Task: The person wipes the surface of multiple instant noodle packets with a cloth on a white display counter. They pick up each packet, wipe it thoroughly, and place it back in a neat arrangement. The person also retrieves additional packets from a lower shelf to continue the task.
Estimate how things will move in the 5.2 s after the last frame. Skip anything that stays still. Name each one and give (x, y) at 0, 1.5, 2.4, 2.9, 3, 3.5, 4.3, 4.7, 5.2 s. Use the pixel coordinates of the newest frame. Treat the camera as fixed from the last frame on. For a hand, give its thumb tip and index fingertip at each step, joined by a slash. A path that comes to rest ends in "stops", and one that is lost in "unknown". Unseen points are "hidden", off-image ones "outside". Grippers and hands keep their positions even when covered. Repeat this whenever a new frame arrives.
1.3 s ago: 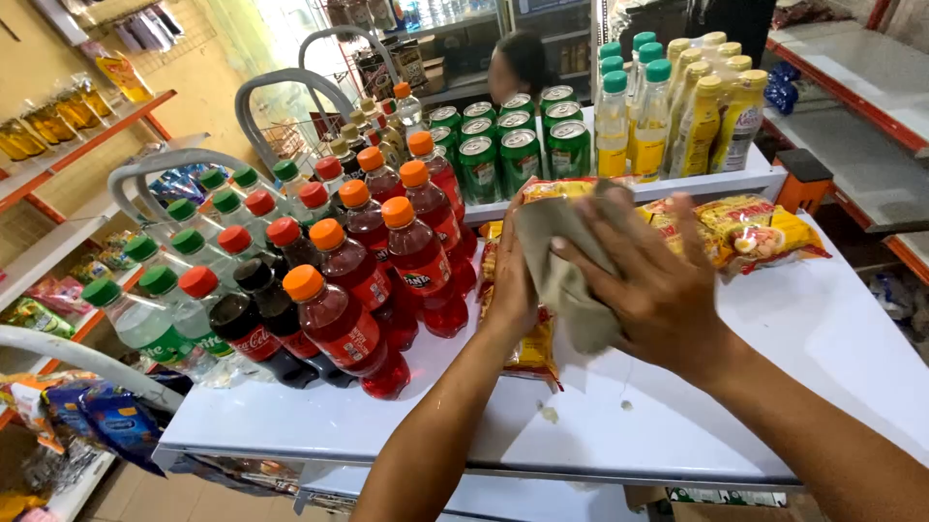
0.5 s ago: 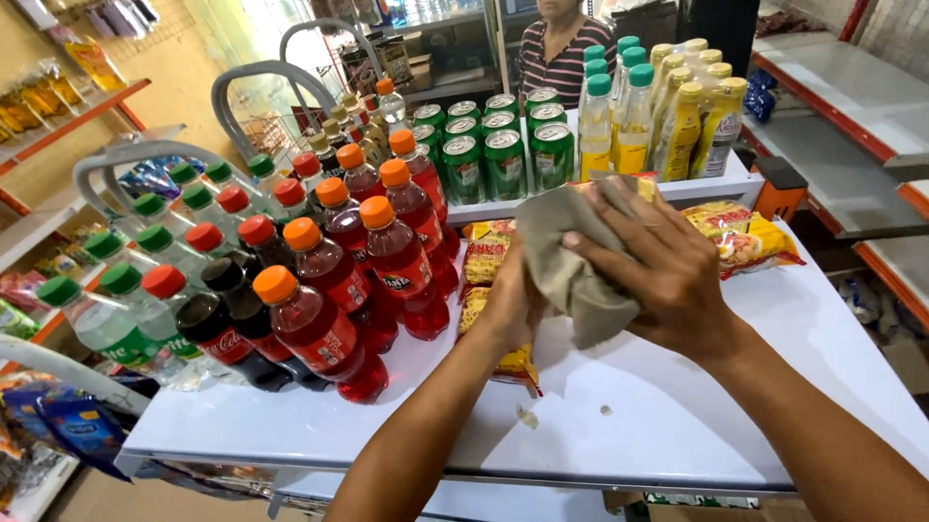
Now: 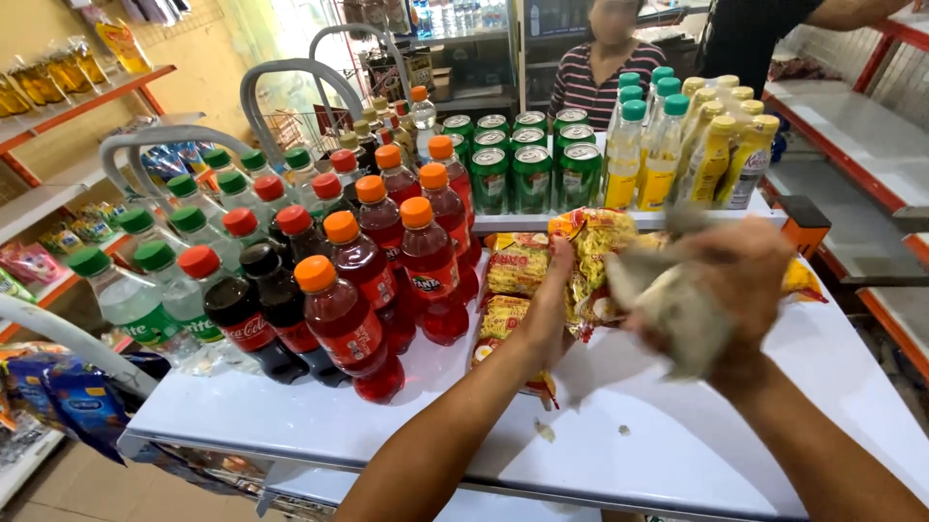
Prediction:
grey-beige cloth: (675, 302) (646, 239) (575, 258) (698, 229) (635, 243) (724, 220) (621, 248) (700, 254) (653, 242)
yellow instant noodle packet: (598, 268) (566, 264) (567, 286) (593, 267) (585, 273) (604, 265) (586, 285) (626, 301) (599, 290)
left hand: (559, 239)/(630, 249) (522, 224)/(554, 199) (528, 230)/(565, 208) (568, 230)/(603, 235) (566, 235)/(603, 227) (546, 231)/(612, 242) (566, 244)/(598, 242) (636, 348)/(624, 273) (610, 307)/(603, 254)
right hand: (602, 305)/(672, 250) (609, 244)/(629, 195) (555, 291)/(583, 224) (675, 253)/(686, 228) (624, 266)/(647, 231) (723, 241)/(727, 226) (610, 258)/(630, 221) (698, 248)/(700, 256) (644, 256)/(654, 242)

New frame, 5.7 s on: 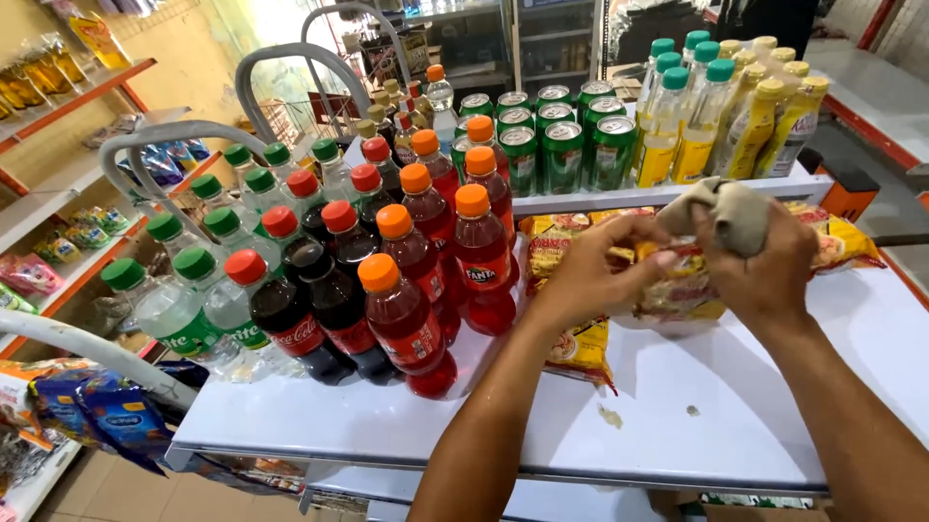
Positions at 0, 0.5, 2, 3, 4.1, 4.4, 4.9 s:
grey-beige cloth: (721, 213) (719, 234) (620, 260) (733, 200) (614, 236) (585, 249) (613, 242)
yellow instant noodle packet: (671, 276) (678, 301) (587, 267) (670, 213) (561, 234) (560, 196) (550, 207)
left hand: (671, 261)/(664, 242) (655, 262)/(638, 265) (560, 194)/(569, 201) (654, 240)/(629, 188) (529, 208)/(562, 201) (509, 193)/(578, 195) (519, 178)/(569, 179)
right hand: (698, 212)/(718, 206) (695, 221)/(709, 221) (615, 302)/(612, 246) (677, 202)/(689, 187) (621, 280)/(623, 218) (610, 280)/(579, 267) (631, 268)/(603, 249)

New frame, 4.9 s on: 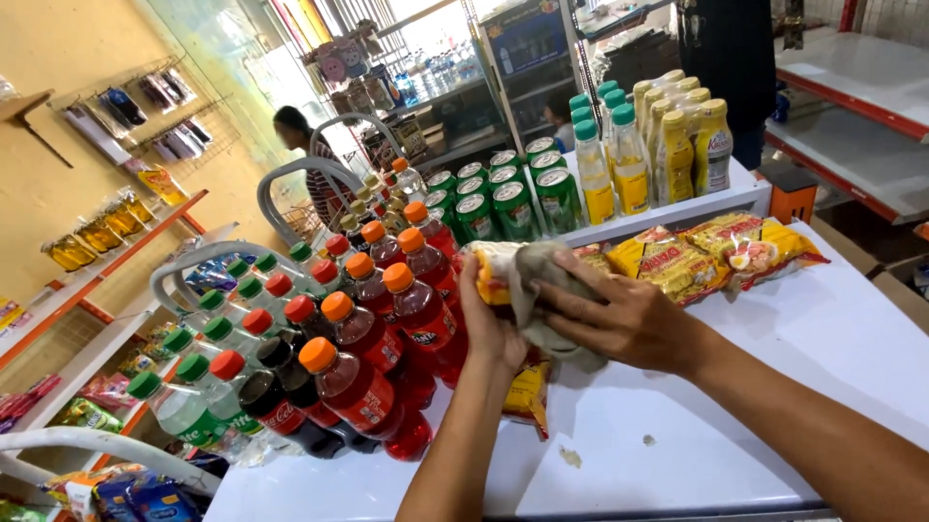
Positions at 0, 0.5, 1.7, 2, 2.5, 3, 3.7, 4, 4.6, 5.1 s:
grey-beige cloth: (549, 302) (538, 304) (641, 226) (634, 243) (646, 228) (657, 233) (607, 245) (598, 247) (637, 255) (645, 246)
yellow instant noodle packet: (501, 276) (495, 276) (586, 272) (579, 279) (594, 282) (602, 292) (579, 290) (581, 291) (564, 257) (576, 255)
left hand: (466, 258)/(513, 247) (481, 256)/(529, 248) (564, 291)/(562, 253) (585, 302)/(570, 265) (617, 317)/(580, 283) (621, 329)/(601, 280) (597, 293)/(573, 244) (600, 317)/(562, 248) (579, 310)/(538, 233) (566, 272)/(550, 241)
right hand: (573, 321)/(539, 311) (560, 321)/(528, 305) (612, 240)/(614, 254) (615, 262)/(632, 236) (618, 235)/(636, 251) (634, 224)/(646, 259) (611, 259)/(605, 226) (590, 263)/(583, 206) (629, 232)/(615, 220) (612, 243)/(601, 235)

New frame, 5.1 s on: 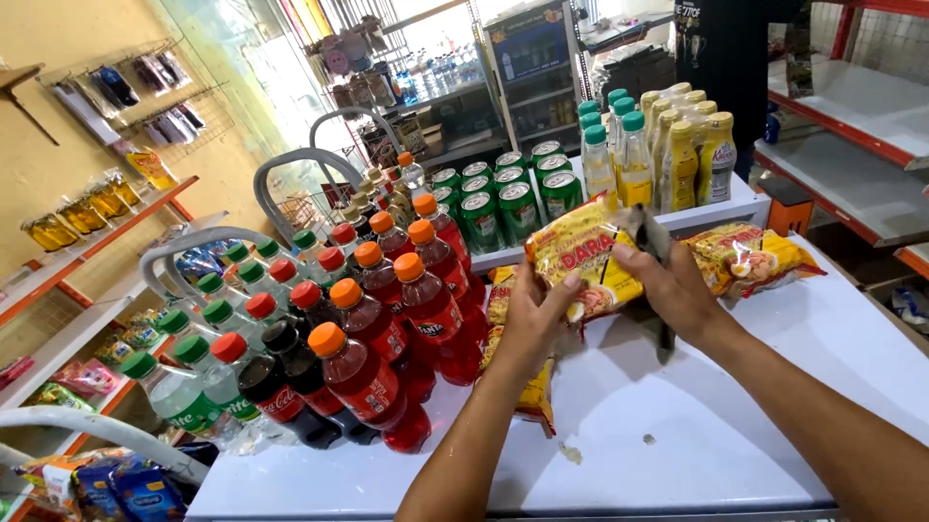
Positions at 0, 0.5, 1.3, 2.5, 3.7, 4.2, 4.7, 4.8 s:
grey-beige cloth: (653, 254) (624, 234) (629, 272) (610, 411) hidden hidden outside outside
yellow instant noodle packet: (586, 258) (574, 273) (521, 232) (610, 356) stops
left hand: (574, 275)/(558, 243) (577, 277)/(559, 246) (493, 252)/(487, 241) (493, 266)/(514, 256) (742, 433)/(742, 394) unknown
right hand: (622, 248)/(609, 240) (621, 276)/(625, 202) (589, 295)/(638, 252) (644, 395)/(626, 381) unknown

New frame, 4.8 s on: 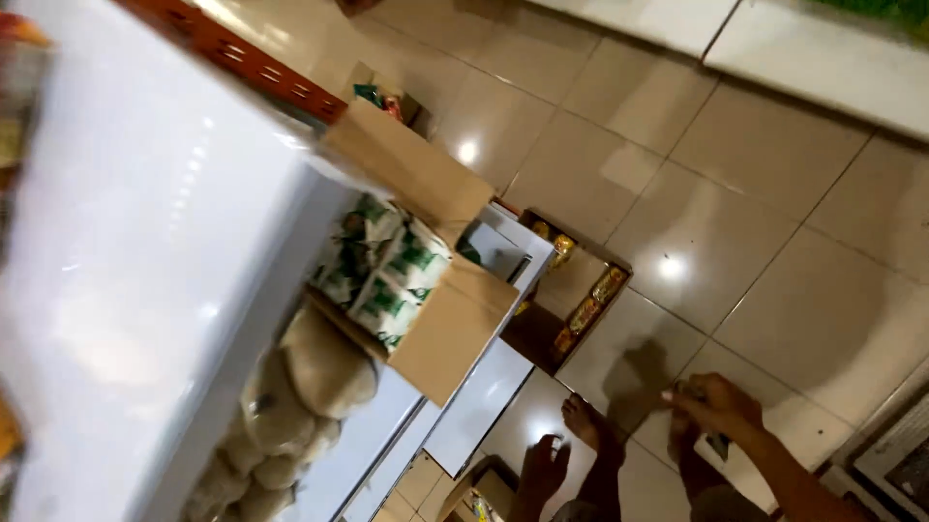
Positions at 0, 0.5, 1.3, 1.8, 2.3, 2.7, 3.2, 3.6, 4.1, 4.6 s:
grey-beige cloth: (704, 418) (587, 306) (570, 309) (601, 322) (655, 414) (589, 387) (635, 320) (589, 240) (515, 232) (521, 234)
yellow instant noodle packet: (588, 312) (588, 312) (563, 357) (568, 340) (595, 383) (541, 325) (520, 320) (524, 287) (504, 280) (501, 268)
left hand: (569, 444)/(563, 437) (556, 353)/(551, 357) (578, 359)/(549, 350) (551, 380)/(543, 361) unknown
right hand: (676, 399)/(692, 387) (573, 330)/(562, 315) (545, 330)/(539, 318) (580, 327)/(592, 317) (619, 399)/(629, 381) (560, 381)/(560, 345) (651, 299)/(649, 270) (576, 251)/(594, 200) (487, 241)/(524, 230) (491, 252)/(523, 220)

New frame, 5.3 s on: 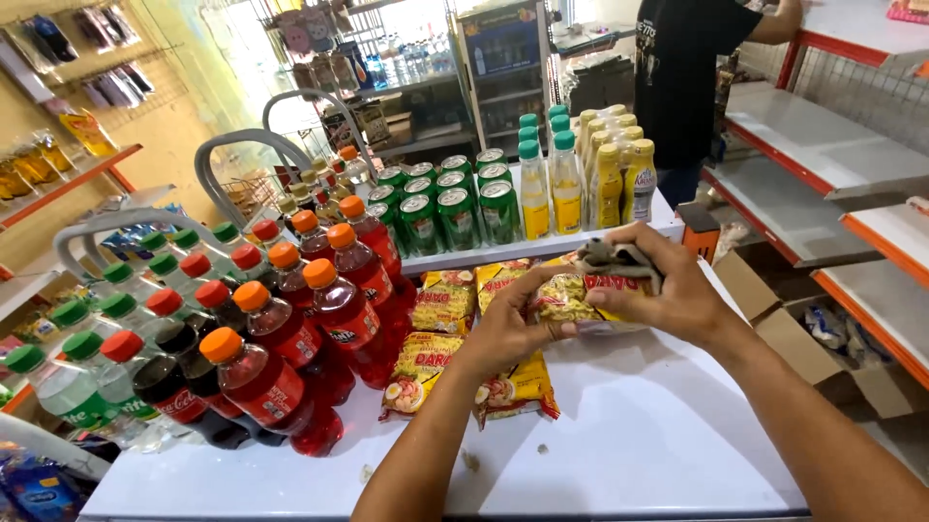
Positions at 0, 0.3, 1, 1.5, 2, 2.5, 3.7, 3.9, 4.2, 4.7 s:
grey-beige cloth: (617, 261) (628, 263) (607, 284) (575, 297) (597, 293) (599, 292) (586, 255) (542, 286) (550, 297) (586, 291)
yellow instant noodle packet: (588, 294) (588, 306) (576, 330) (535, 305) (557, 317) (538, 315) (550, 297) (541, 312) (554, 325) (586, 324)
left hand: (578, 330)/(577, 269) (574, 314)/(569, 270) (571, 288)/(552, 281) (528, 265)/(525, 267) (544, 270)/(537, 283) (508, 257)/(505, 297) (507, 251)/(526, 274) (510, 255)/(530, 264) (516, 257)/(533, 265) (547, 302)/(539, 297)
right hand: (595, 296)/(601, 254) (595, 270)/(602, 262) (592, 287)/(602, 268) (584, 331)/(574, 272) (592, 320)/(595, 275) (583, 309)/(584, 283) (578, 295)/(580, 248) (537, 332)/(529, 268) (543, 334)/(535, 294) (569, 317)/(568, 275)

